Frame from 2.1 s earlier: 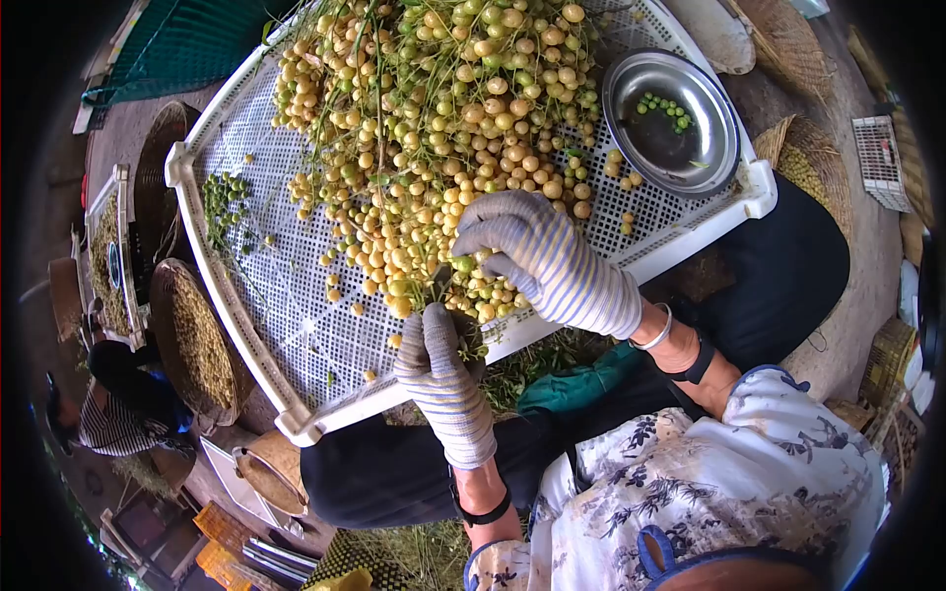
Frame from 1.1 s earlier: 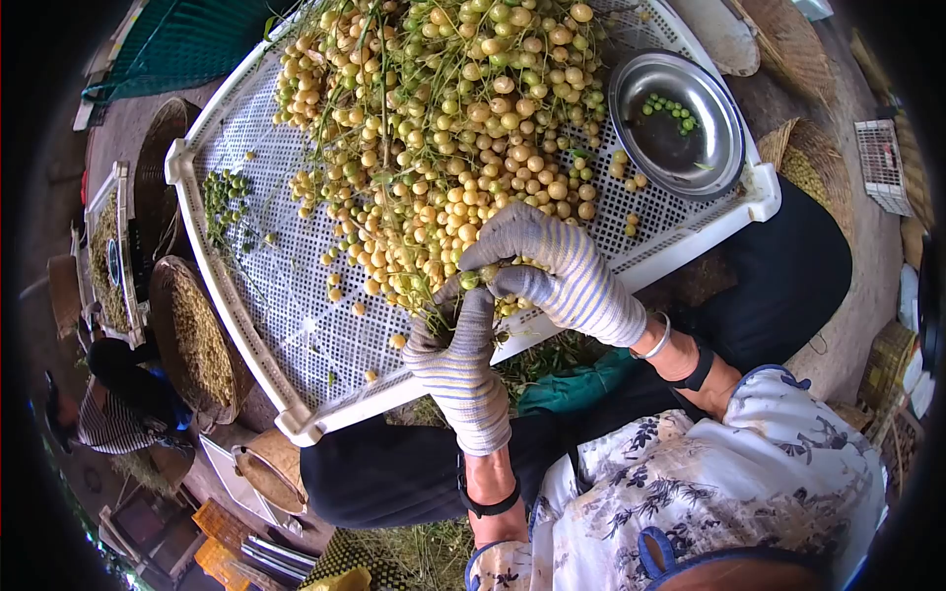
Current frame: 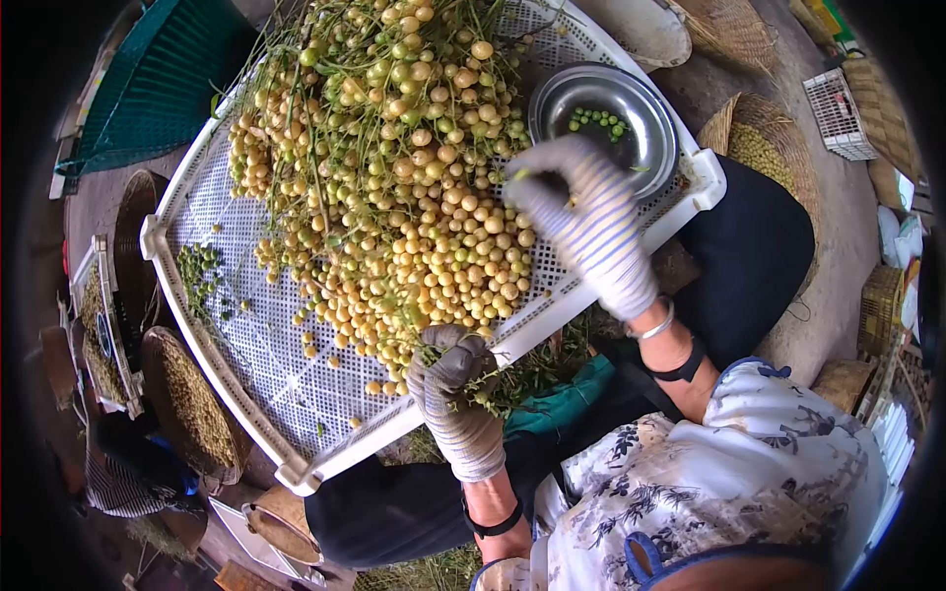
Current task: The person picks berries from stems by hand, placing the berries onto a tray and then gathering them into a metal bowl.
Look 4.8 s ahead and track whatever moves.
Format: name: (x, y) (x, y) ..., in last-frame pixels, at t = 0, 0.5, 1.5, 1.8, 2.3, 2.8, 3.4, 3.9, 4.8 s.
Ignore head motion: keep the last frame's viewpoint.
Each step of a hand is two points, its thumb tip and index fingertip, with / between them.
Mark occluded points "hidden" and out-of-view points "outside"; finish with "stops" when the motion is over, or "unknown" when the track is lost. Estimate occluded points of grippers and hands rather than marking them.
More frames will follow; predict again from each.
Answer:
short branched berry sprig: (451, 369) (441, 376) (414, 364) (409, 373) hidden hidden hidden hidden hidden
long thin green berry stem: hidden hidden hidden hidden hidden hidden (223, 444) (291, 438) (337, 437)
small green berry: (520, 174) (623, 183) hidden hidden hidden hidden hidden hidden hidden
left hand: (456, 354)/(456, 349) (441, 390)/(469, 392) (419, 367)/(420, 356) (423, 367)/(420, 354) (289, 579)/(279, 570) outside (269, 478)/(270, 409) (306, 431)/(297, 401) (337, 442)/(325, 404)
right hand: (519, 193)/(523, 171) (450, 356)/(413, 315) (460, 305)/(448, 297) (439, 361)/(429, 347) (395, 213)/(392, 185) (262, 66)/(293, 46) (258, 403)/(221, 376) (358, 370)/(352, 342) (366, 378)/(357, 368)

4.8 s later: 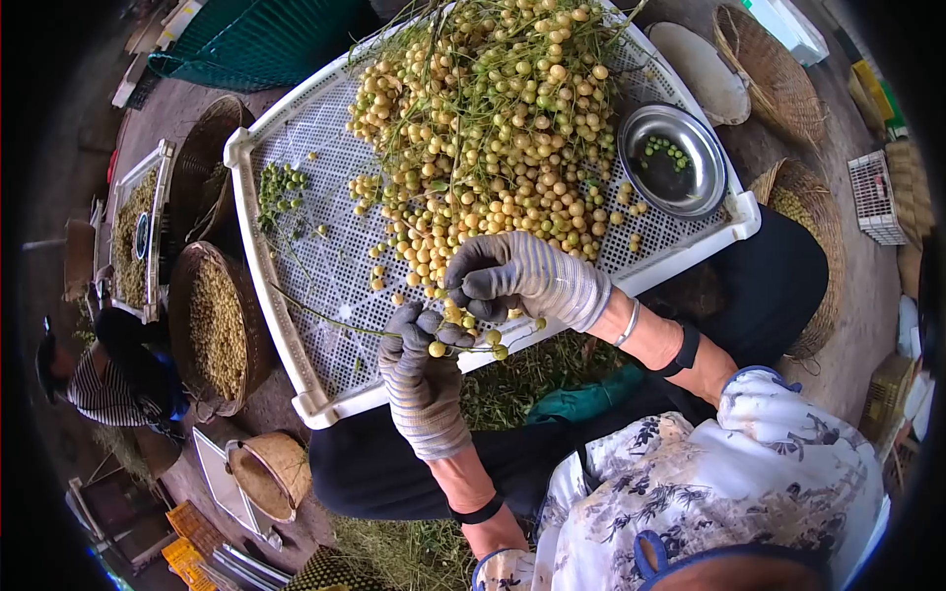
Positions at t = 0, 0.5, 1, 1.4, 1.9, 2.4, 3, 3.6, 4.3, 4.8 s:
long thin green berry stem: (411, 338) (422, 322) (418, 320) (439, 305) (408, 316) (418, 313) (422, 316) (471, 327) hidden hidden
left hand: (411, 341)/(409, 306) (414, 330)/(399, 291) (406, 327)/(387, 290) (425, 309)/(415, 272) (403, 309)/(399, 281) (443, 301)/(437, 280) (459, 291)/(455, 270) (507, 328)/(525, 325) (277, 535)/(279, 506) (350, 555)/(340, 552)
right hand: (472, 276)/(456, 276) (653, 138)/(652, 117) (568, 309)/(538, 309) (534, 272)/(509, 281) (505, 300)/(488, 292) (508, 275)/(494, 252) (484, 292)/(488, 263) (480, 266)/(458, 271) (511, 142)/(511, 99) (391, 59)/(399, 55)

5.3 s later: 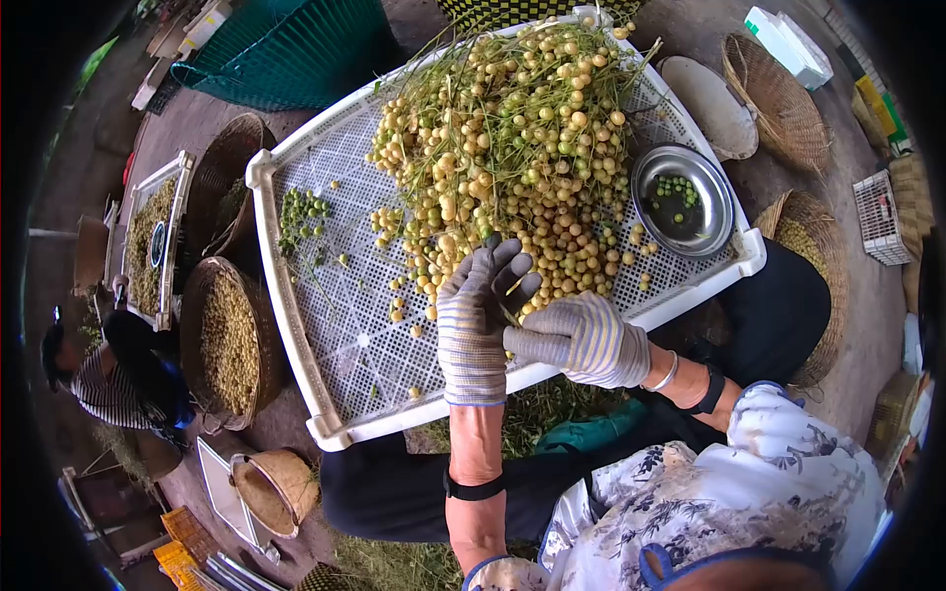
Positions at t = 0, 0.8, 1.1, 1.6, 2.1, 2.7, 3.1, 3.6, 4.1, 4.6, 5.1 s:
long woody berry stem: (492, 288) (495, 299) (504, 298) (490, 295) (494, 309) (487, 364) (498, 347) (479, 344) (482, 344) (515, 361) hidden
small green berry: hidden (518, 303) (533, 298) (655, 173) hidden hidden hidden hidden hidden hidden hidden
small green berry: hidden hidden hidden hidden hidden hidden hidden hidden (487, 343) (522, 351) (542, 312)
left hand: (476, 254)/(496, 244) (505, 306)/(513, 309) (519, 300)/(533, 315) (502, 316)/(517, 315) (507, 358)/(511, 367) (476, 351)/(492, 345) (508, 345)/(519, 343) (476, 336)/(488, 347) (494, 348)/(491, 336) (523, 362)/(514, 352) (430, 350)/(415, 341)
right hand: (539, 355)/(511, 343) (523, 318)/(516, 292) (540, 311)/(533, 286) (643, 190)/(647, 170) (491, 245)/(479, 250) (543, 340)/(525, 326) (524, 290)/(513, 290) (552, 270)/(530, 276) (539, 292)/(525, 286) (520, 344)/(519, 336) (524, 354)/(513, 349)

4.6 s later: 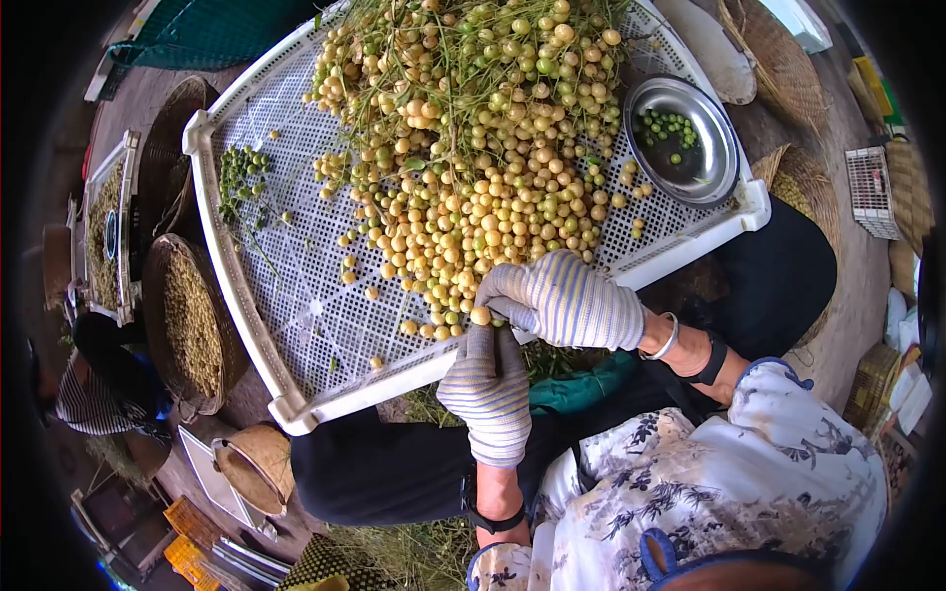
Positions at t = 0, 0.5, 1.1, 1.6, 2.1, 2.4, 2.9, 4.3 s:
brown forked berry stem: hidden hidden (393, 280) (428, 309) (436, 310) (442, 305) (449, 301) (478, 288)
small green berry: (497, 318) (519, 270) (547, 211) hidden hidden hidden hidden hidden
left hand: (498, 329)/(487, 317) (386, 320)/(369, 309) (408, 288)/(386, 275) (431, 303)/(440, 298) (441, 296)/(446, 283) (450, 296)/(460, 296) (456, 296)/(444, 274) (482, 309)/(480, 299)
right hand: (493, 310)/(491, 299) (498, 318)/(485, 312) (563, 220)/(556, 200) (507, 268)/(495, 229) (473, 288)/(464, 254) (470, 273)/(460, 272) (485, 251)/(462, 260) (434, 264)/(433, 264)

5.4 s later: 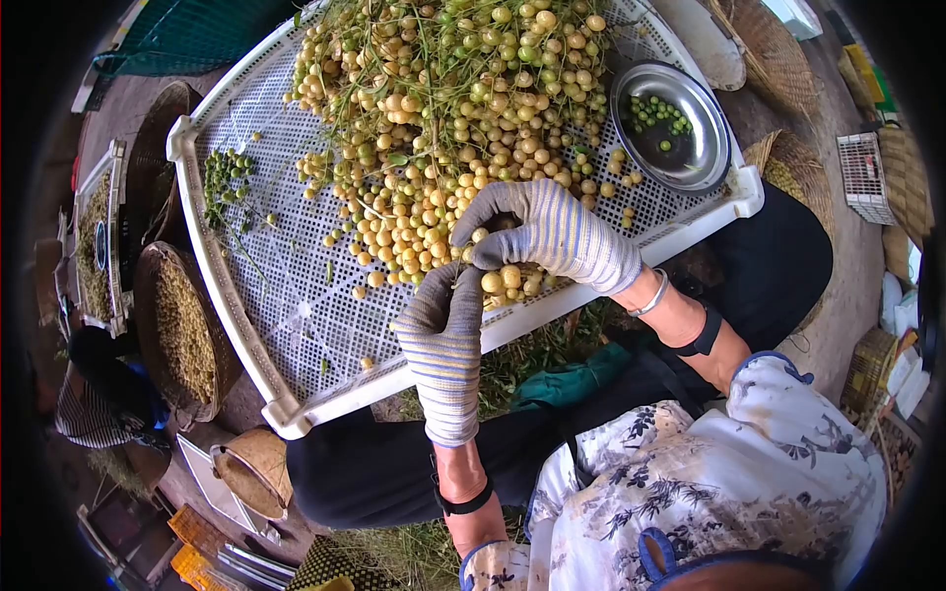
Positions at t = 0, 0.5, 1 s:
brown forked berry stem: (461, 266) (448, 265) (438, 265)
left hand: (471, 281)/(471, 271) (463, 276)/(462, 266) (439, 262)/(447, 274)
right hand: (476, 247)/(461, 237) (458, 269)/(440, 251) (464, 280)/(454, 239)

